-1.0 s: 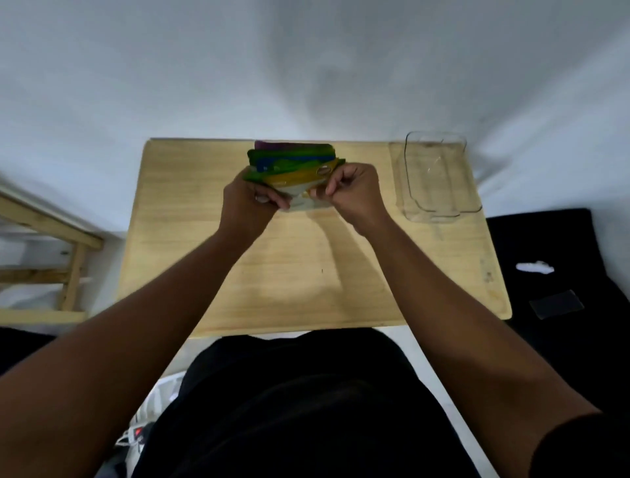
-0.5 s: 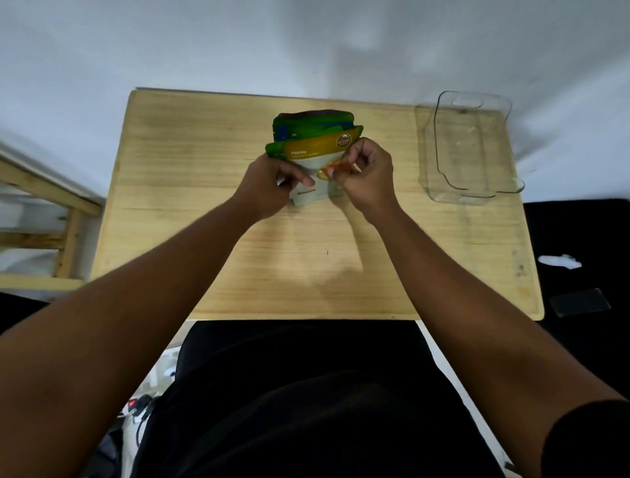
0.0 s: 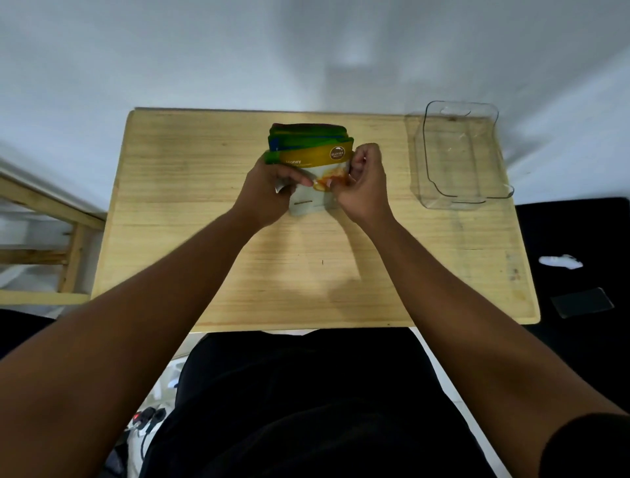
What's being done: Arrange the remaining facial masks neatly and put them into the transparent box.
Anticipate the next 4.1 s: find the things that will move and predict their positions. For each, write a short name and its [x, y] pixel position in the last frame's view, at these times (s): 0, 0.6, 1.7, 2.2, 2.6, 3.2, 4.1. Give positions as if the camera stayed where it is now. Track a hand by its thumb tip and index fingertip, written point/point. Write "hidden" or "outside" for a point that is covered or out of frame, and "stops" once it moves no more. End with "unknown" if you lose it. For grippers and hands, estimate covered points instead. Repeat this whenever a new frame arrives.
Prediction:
stack of facial mask packets: [311, 169] [313, 157] [311, 151] [316, 151] [313, 146] [313, 143] [494, 111]
left hand: [291, 189]/[305, 184] [286, 179]/[304, 183] [287, 172]/[298, 173] [289, 179]/[300, 176] [293, 172]/[302, 170] [283, 179]/[305, 172] [473, 134]/[483, 115]
right hand: [332, 185]/[351, 163] [327, 173]/[341, 138] [324, 175]/[329, 169] [334, 181]/[339, 170] [335, 171]/[337, 166] [320, 174]/[325, 166] [512, 134]/[512, 112]

